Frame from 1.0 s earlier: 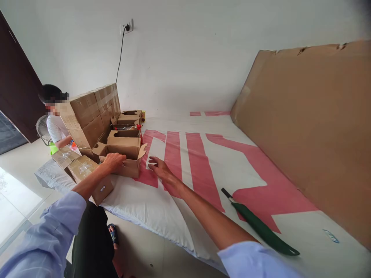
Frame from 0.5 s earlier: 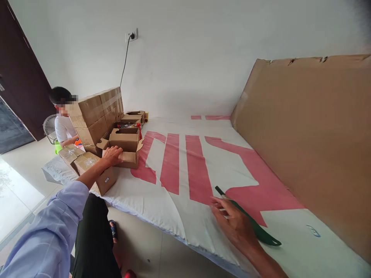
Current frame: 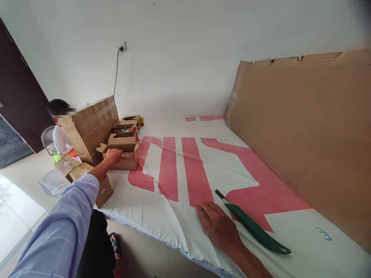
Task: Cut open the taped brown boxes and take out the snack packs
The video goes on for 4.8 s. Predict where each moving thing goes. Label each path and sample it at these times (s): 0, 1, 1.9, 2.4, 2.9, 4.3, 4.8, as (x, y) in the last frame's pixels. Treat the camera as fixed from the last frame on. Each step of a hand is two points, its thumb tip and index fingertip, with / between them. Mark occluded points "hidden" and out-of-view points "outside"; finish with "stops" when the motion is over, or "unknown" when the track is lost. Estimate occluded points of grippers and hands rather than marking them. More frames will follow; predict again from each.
open brown cardboard box: (121, 153) (124, 143) (126, 142) (125, 146) stops
taped brown cardboard box: (97, 186) (97, 186) (97, 186) (97, 186) hidden (127, 203) (129, 205)
green utility knife: (250, 225) (250, 225) (250, 225) (250, 225) (250, 225) (235, 215) (246, 204)
left hand: (122, 159)/(120, 155) (122, 148)/(121, 145) (124, 146)/(122, 142) (91, 157)/(89, 153) unknown
right hand: (197, 209)/(195, 209) (197, 205)/(192, 208) (196, 206)/(192, 208) (196, 212)/(194, 215) (196, 211)/(195, 215) (216, 214)/(214, 207) (245, 210)/(247, 218)

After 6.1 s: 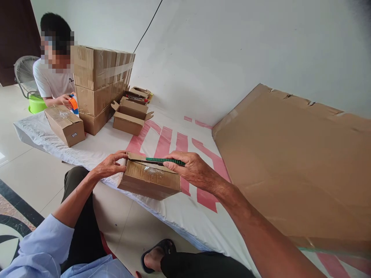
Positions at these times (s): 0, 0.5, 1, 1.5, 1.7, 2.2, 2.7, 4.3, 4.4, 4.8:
taped brown cardboard box: (150, 176) (149, 176) (149, 176) (152, 176) (152, 174) (153, 175) (145, 180) (147, 186) (147, 186) (151, 189)
green utility knife: (161, 161) (163, 160) (192, 170) (213, 192) (203, 197) (218, 209) stops
red snack pack: hidden hidden hidden hidden (166, 182) (166, 182) (166, 182) (147, 185) stops
left hand: (127, 169)/(136, 161) (126, 169)/(135, 161) (126, 168)/(134, 160) (131, 170)/(138, 157) (132, 173)/(135, 153) (130, 182)/(135, 147) (121, 179)/(129, 149) (121, 188)/(130, 156) (122, 188)/(131, 157) (126, 190)/(135, 159)
right hand: (163, 160)/(164, 168) (161, 159)/(163, 168) (189, 169)/(189, 176) (214, 195)/(210, 191) (202, 202)/(202, 198) (177, 185)/(173, 170) (158, 192)/(174, 175) (157, 195)/(149, 198) unknown

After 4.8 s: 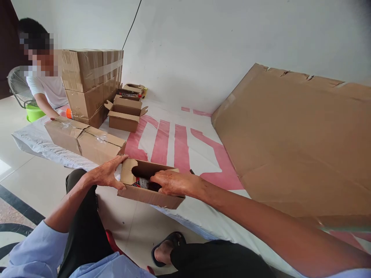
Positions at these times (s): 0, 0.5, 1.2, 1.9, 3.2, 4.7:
taped brown cardboard box: (150, 185) (164, 192) (176, 191) (171, 185) (169, 190) (169, 190)
red snack pack: (144, 184) (157, 189) (179, 181) (195, 147) (170, 143) (171, 141)
left hand: (125, 189)/(132, 157) (136, 194)/(144, 162) (145, 191)/(150, 159) (149, 184)/(145, 151) (164, 156)/(162, 142) (162, 152)/(161, 139)
right hand: (162, 192)/(155, 190) (169, 195)/(163, 195) (180, 166)/(183, 176) (212, 141)/(210, 147) (174, 148)/(168, 146) (176, 149)/(170, 145)

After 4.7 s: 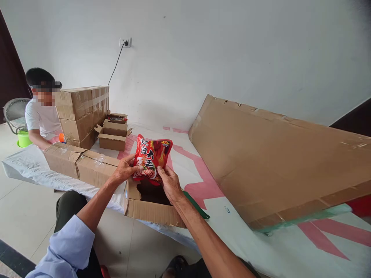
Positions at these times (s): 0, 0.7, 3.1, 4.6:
taped brown cardboard box: (155, 204) (155, 204) (110, 146) (116, 134)
red snack pack: (152, 158) (150, 158) (129, 136) (129, 136)
left hand: (145, 168)/(144, 158) (146, 167)/(143, 155) (102, 150)/(102, 152) (112, 140)/(112, 138)
right hand: (157, 165)/(154, 162) (155, 168)/(152, 165) (122, 145)/(123, 144) (165, 189)/(160, 190)

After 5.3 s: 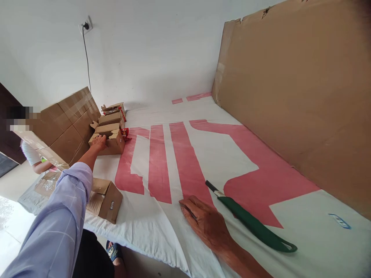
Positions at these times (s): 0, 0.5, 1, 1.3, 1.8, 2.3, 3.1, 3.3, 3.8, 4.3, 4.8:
taped brown cardboard box: (103, 199) (103, 199) (95, 196) (111, 201) (127, 209) (130, 213) (136, 223) (138, 223) (139, 225) (139, 224) (140, 222)
green utility knife: (249, 220) (249, 220) (249, 220) (249, 220) (249, 220) (228, 211) (229, 208) (169, 217) (116, 224) (113, 217) (152, 209)
left hand: (107, 147)/(106, 140) (88, 156)/(88, 147) (84, 181)/(86, 179) (99, 186)/(96, 185) (96, 194)/(99, 186) (94, 203)/(97, 195) (96, 222)/(97, 213) (98, 226)/(100, 215) (101, 224)/(106, 209) stops
right hand: (184, 205)/(179, 208) (183, 209)/(179, 210) (187, 212)/(181, 211) (187, 211)/(183, 211) (188, 211)/(184, 212) (215, 204)/(216, 196) (226, 199)/(224, 204) (164, 222)/(176, 216) (120, 230)/(124, 223) (120, 219)/(121, 220) unknown

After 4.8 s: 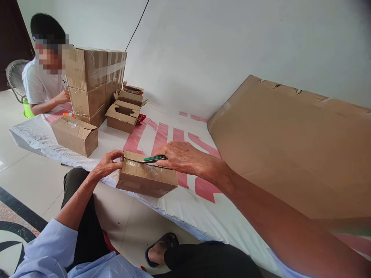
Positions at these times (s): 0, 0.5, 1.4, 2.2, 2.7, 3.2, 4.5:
taped brown cardboard box: (147, 175) (148, 174) (147, 173) (148, 175) (149, 179) (149, 179) (151, 185)
green utility knife: (177, 164) (203, 167) (193, 179) stops
green and white snack pack: hidden hidden (148, 178) (148, 178) (138, 177) (144, 165) (164, 146)
left hand: (127, 165)/(129, 157) (127, 164)/(129, 154) (124, 181)/(130, 145) (125, 183)/(134, 151) (127, 184)/(132, 150) (132, 181)/(134, 152) (163, 155)/(161, 149)

